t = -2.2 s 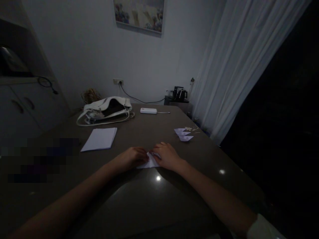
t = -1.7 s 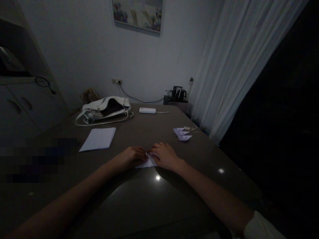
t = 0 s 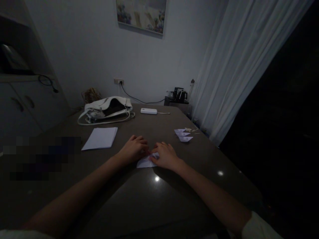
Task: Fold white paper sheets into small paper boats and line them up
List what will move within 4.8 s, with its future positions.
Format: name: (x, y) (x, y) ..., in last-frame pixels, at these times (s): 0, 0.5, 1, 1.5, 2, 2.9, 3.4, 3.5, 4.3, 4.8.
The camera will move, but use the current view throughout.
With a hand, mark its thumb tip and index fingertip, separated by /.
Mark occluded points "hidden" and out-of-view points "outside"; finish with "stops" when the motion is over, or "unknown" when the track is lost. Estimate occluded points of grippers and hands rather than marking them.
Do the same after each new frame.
left hand: (147, 154)/(145, 154) (138, 159)/(137, 159) (146, 162)/(149, 158) (145, 162)/(147, 163) (144, 160)/(148, 163) (145, 162)/(150, 156) (147, 164)/(151, 160) stops
right hand: (150, 159)/(149, 154) (150, 158)/(149, 153) (150, 159)/(149, 152) (150, 158)/(148, 152) (152, 157)/(153, 149) (153, 155)/(160, 151) (155, 154)/(153, 153) (156, 156)/(153, 155) (155, 165)/(155, 161) (155, 165)/(156, 162)

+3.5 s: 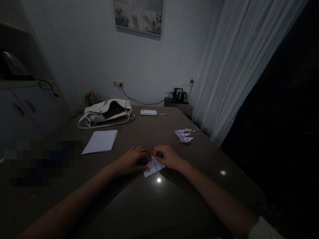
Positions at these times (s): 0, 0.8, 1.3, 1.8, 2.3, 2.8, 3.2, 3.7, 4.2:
right hand: (157, 158)/(153, 157) (156, 168)/(155, 164) stops

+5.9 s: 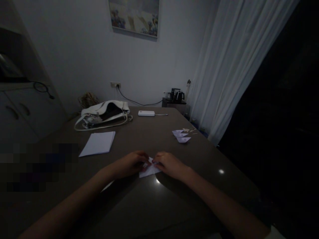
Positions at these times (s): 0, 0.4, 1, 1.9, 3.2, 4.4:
left hand: (145, 167)/(152, 166) (148, 168)/(149, 169) (149, 170)/(149, 173) (150, 169)/(149, 173) (147, 159)/(146, 163) (146, 175)/(150, 169)
right hand: (155, 165)/(152, 164) (155, 164)/(152, 165) (155, 165)/(150, 163) (155, 167)/(152, 169) (158, 174)/(152, 171) (157, 172)/(151, 168)

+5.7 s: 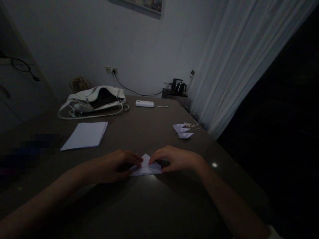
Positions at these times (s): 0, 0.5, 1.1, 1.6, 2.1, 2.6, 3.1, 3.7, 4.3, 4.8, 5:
left hand: (133, 171)/(143, 167) (137, 175)/(144, 167) (138, 174)/(144, 169) (140, 174)/(144, 168) (143, 164)/(144, 166) (143, 163)/(146, 163) (142, 162)/(146, 163) (143, 165)/(144, 167) (131, 165)/(127, 162) (149, 164)/(147, 151) (136, 165)/(137, 153)
right hand: (162, 172)/(148, 166) (152, 177)/(147, 167) (154, 174)/(148, 167) (154, 172)/(148, 166) (150, 167)/(148, 165) (149, 164)/(149, 163) (148, 164)/(150, 161) (145, 166)/(147, 164) (161, 167)/(160, 159) stops

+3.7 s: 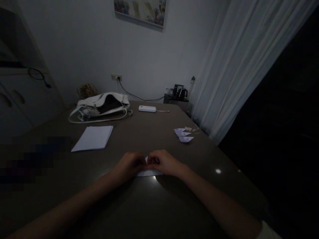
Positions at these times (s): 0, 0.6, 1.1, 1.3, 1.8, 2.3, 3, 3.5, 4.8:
folded white paper sheet: (148, 169) (148, 167) (150, 166) (149, 167) (150, 167) (149, 158) stops
left hand: (146, 167)/(146, 169) (134, 167)/(130, 164) (151, 166)/(149, 154) (138, 167)/(140, 155) (148, 171)/(145, 162) (143, 159)/(143, 159) (144, 159)/(143, 161) (143, 160)/(143, 160) (144, 161)/(144, 163)
right hand: (148, 168)/(149, 166) (162, 169)/(162, 162) (161, 170)/(162, 163) (161, 169)/(162, 163) (162, 171)/(160, 161) (152, 160)/(154, 159) (153, 164)/(154, 163) (153, 159)/(152, 156) (151, 163)/(150, 162)

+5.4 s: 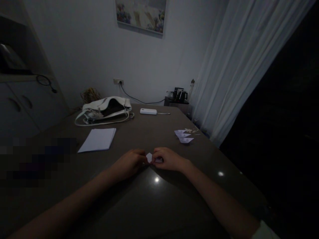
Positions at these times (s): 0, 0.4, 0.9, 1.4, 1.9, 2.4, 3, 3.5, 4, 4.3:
folded white paper sheet: (150, 158) (150, 159) (149, 159) (150, 159) (151, 159) (152, 155) (150, 159) (154, 157) (153, 164) (148, 175)
left hand: (142, 162)/(149, 166) (138, 162)/(140, 166) (132, 161)/(134, 166) (141, 159)/(143, 158) (146, 164)/(144, 165) (145, 159)/(146, 160) (150, 155)/(147, 165) (150, 155)/(147, 167) (148, 151)/(154, 152) (153, 160)/(157, 163)
right hand: (155, 164)/(153, 164) (163, 161)/(158, 163) (166, 160)/(161, 163) (166, 160)/(161, 164) (169, 159)/(164, 165) (159, 158)/(155, 153) (154, 150)/(154, 154) (157, 146)/(159, 150) (161, 150)/(162, 151) (155, 161)/(155, 161)

